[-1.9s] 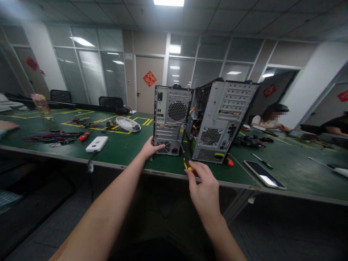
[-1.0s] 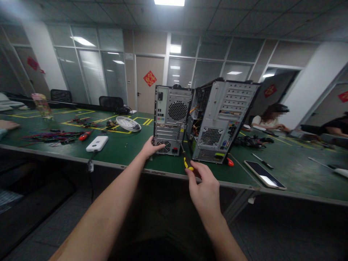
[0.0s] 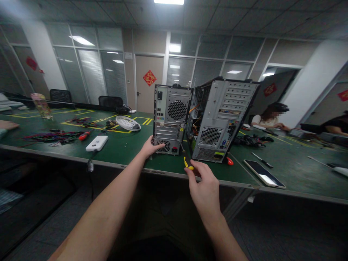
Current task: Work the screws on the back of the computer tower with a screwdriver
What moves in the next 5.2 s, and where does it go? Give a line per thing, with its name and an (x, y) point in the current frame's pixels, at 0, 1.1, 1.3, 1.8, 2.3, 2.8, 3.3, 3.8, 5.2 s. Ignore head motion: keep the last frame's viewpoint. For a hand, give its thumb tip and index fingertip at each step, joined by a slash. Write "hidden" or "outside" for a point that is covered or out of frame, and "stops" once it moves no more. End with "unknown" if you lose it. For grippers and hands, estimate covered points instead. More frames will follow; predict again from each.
yellow and black screwdriver: (185, 159) (187, 159) (188, 159) (187, 159) (186, 159) (185, 159) (176, 155) (172, 154) (178, 158)
left hand: (165, 145)/(159, 136) (165, 145)/(159, 136) (165, 145)/(159, 137) (165, 144)/(159, 136) (165, 145)/(158, 136) (164, 145)/(158, 136) (159, 145)/(153, 136) (156, 145)/(151, 136) (160, 145)/(153, 136)
right hand: (189, 167)/(187, 160) (191, 167)/(187, 160) (192, 167)/(187, 160) (191, 167)/(187, 160) (189, 167)/(186, 160) (187, 167)/(186, 161) (175, 163)/(175, 162) (175, 162)/(172, 158) (178, 164)/(179, 164)

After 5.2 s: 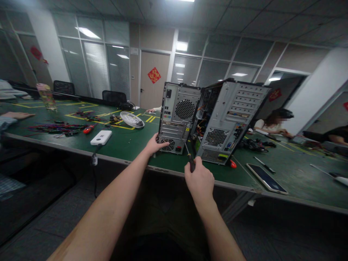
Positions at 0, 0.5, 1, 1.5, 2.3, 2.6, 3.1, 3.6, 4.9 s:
yellow and black screwdriver: (190, 158) (194, 159) (191, 154) (194, 157) (201, 159) (202, 166) (208, 173) (208, 175) (180, 169)
left hand: (170, 144)/(163, 134) (172, 144)/(164, 135) (171, 144)/(163, 135) (171, 144)/(164, 135) (154, 127)/(151, 126) (138, 139)/(133, 139) (141, 143)/(136, 143) (139, 145)/(137, 145) (163, 152)/(161, 148)
right hand: (190, 164)/(191, 164) (194, 161)/(194, 164) (190, 159)/(192, 157) (192, 157)/(194, 158) (201, 162)/(203, 167) (204, 169)/(206, 173) (210, 176)/(212, 181) (210, 178)/(214, 184) (181, 174)/(182, 176)

